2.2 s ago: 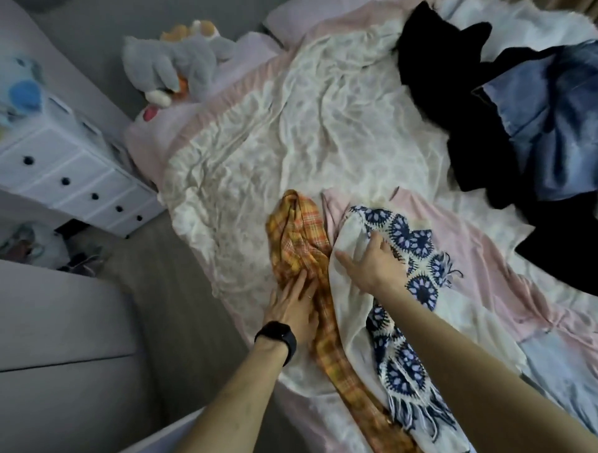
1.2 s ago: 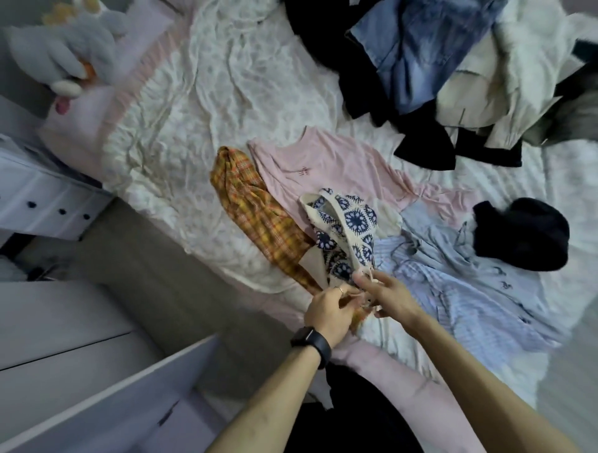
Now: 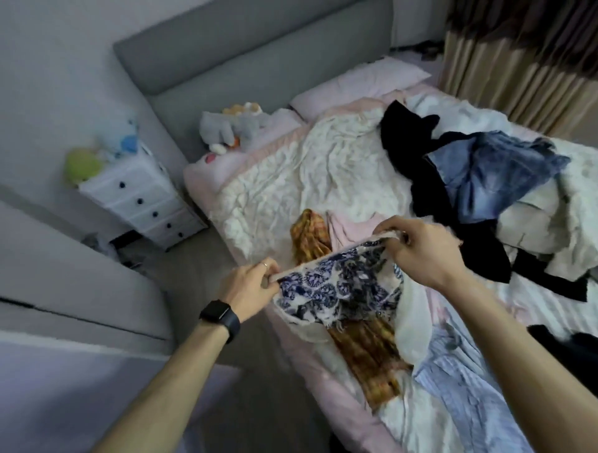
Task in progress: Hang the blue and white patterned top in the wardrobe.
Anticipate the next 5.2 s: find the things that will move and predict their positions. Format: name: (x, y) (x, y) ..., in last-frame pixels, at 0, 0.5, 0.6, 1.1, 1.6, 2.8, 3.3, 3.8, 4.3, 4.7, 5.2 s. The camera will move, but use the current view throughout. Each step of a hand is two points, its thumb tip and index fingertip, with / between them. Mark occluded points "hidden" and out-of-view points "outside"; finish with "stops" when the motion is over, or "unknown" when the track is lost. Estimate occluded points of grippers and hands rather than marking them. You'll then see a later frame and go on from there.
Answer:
blue and white crochet-pattern top: (346, 288) (119, 420) outside outside outside outside outside outside outside outside hidden
left hand: (277, 281)/(277, 274) outside outside outside unknown
right hand: (391, 243)/(376, 234) (185, 300)/(169, 281) (115, 340)/(97, 318) outside outside outside outside outside unknown

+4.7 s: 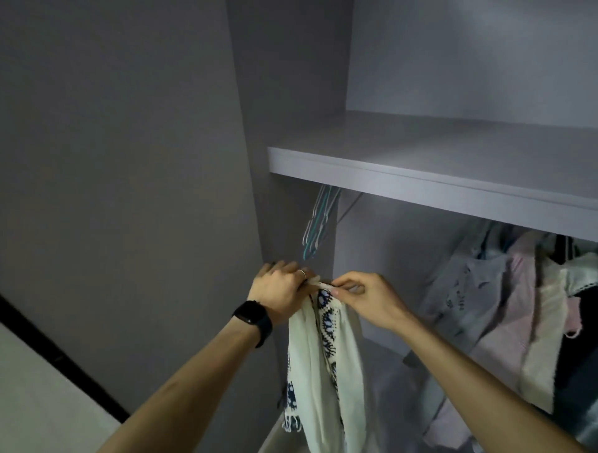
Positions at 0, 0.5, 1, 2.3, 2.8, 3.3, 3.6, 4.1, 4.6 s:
blue and white crochet-pattern top: (325, 364) (250, 299) (250, 316) (360, 441) (347, 405) (333, 389) (348, 392) (360, 389) (330, 399)
white hanger: hidden (324, 206) (322, 215) (381, 349) (430, 344) (409, 384) (440, 353) (466, 387) (438, 411)
left hand: (319, 284)/(314, 275) (246, 239)/(256, 225) (253, 247)/(257, 230) (333, 348)/(351, 336) (353, 355)/(351, 348) (309, 337)/(296, 339) (276, 328)/(283, 329) (286, 330)/(292, 322) (336, 330)/(329, 338)
right hand: (331, 292)/(331, 288) (313, 227)/(336, 226) (318, 224)/(332, 228) (394, 376)/(393, 373) (436, 345)/(429, 376) (391, 363)/(388, 365) (424, 339)/(421, 343) (454, 354)/(444, 357) (439, 399)/(427, 410)

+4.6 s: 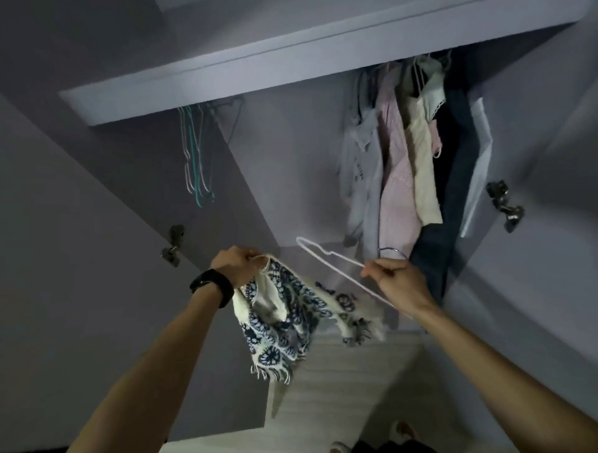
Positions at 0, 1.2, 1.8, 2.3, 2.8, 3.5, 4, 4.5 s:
blue and white crochet-pattern top: (285, 313) (282, 291) (264, 276) (287, 271) (275, 267) (291, 288) (282, 275) (268, 259)
white hanger: (366, 273) (278, 267) (280, 243) (268, 227) (256, 219) (279, 220) (279, 221) (276, 211)
left hand: (265, 254)/(263, 265) (244, 246)/(270, 236) (227, 225)/(241, 213) (222, 215)/(226, 206) (211, 213)/(218, 206) (241, 218)/(244, 213) (246, 216)/(245, 210) (242, 244)/(226, 226)
right hand: (367, 263)/(361, 277) (281, 244)/(292, 256) (343, 235)/(345, 215) (361, 210)/(363, 213) (359, 197)/(352, 201) (338, 188)/(333, 192) (311, 246)/(308, 235) (306, 198)/(319, 208)

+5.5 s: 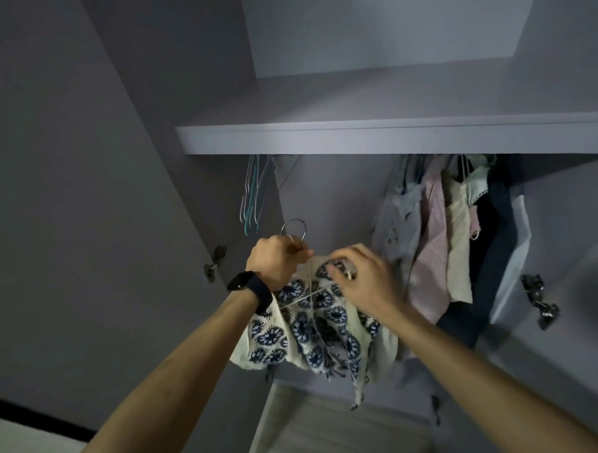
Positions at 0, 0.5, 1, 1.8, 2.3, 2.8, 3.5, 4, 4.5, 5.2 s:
blue and white crochet-pattern top: (313, 322) (290, 343) (285, 323) (288, 314) (290, 306) (306, 310) (309, 294) (320, 286) (353, 291) (373, 240)
white hanger: (304, 276) (303, 272) (296, 278) (288, 266) (299, 267) (307, 266) (317, 253) (321, 238) (345, 233) (380, 194)
left hand: (311, 250)/(306, 256) (313, 245)/(311, 252) (303, 246)/(298, 253) (296, 236)/(296, 241) (307, 246)/(306, 253) (279, 265)/(282, 257) (318, 231)/(317, 234) (330, 217)/(330, 216) (316, 165)/(309, 121) (316, 154)/(313, 122)
right hand: (329, 266)/(332, 257) (282, 291)/(286, 292) (301, 304)/(305, 306) (340, 240)/(340, 237) (344, 250)/(344, 222) (348, 250)/(347, 247) (366, 251)/(365, 244) (352, 245)/(357, 245) (371, 245)/(380, 249) (388, 195)/(395, 199)

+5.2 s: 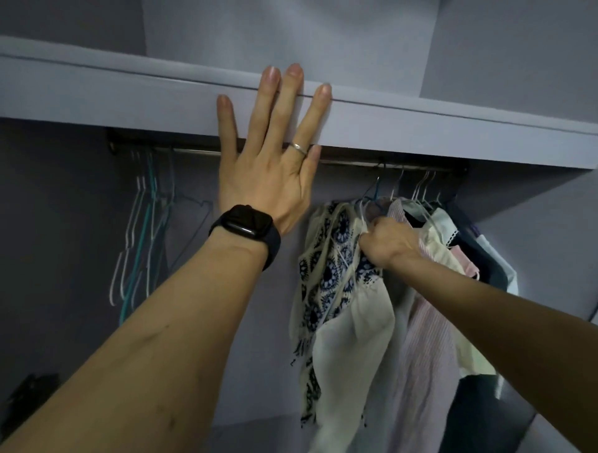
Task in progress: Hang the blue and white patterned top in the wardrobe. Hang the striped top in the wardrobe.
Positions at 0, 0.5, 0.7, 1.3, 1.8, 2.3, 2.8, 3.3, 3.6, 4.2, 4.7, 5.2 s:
blue and white crochet-pattern top: (341, 308) (335, 299) (340, 309) (386, 313) stops
white hanger: (360, 234) (346, 212) (348, 210) (424, 166) hidden hidden hidden hidden hidden hidden hidden hidden
left hand: (312, 142)/(317, 80) (306, 141)/(315, 89) (303, 152)/(310, 102) (477, 288)/(433, 224) outside unknown
right hand: (367, 235)/(374, 242) (347, 208)/(356, 215) (344, 212)/(366, 221) outside unknown

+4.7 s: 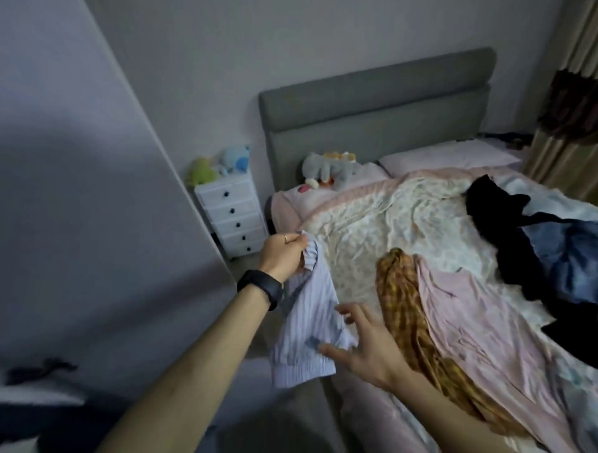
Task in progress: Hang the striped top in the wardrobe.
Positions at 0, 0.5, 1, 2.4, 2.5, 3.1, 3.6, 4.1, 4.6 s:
light blue striped garment: (306, 318) (266, 373) outside outside outside outside hidden hidden hidden
left hand: (307, 238)/(314, 247) (223, 357)/(226, 356) outside unknown
right hand: (320, 341)/(334, 304) (277, 433)/(281, 400) (115, 435)/(131, 446) outside outside outside outside unknown

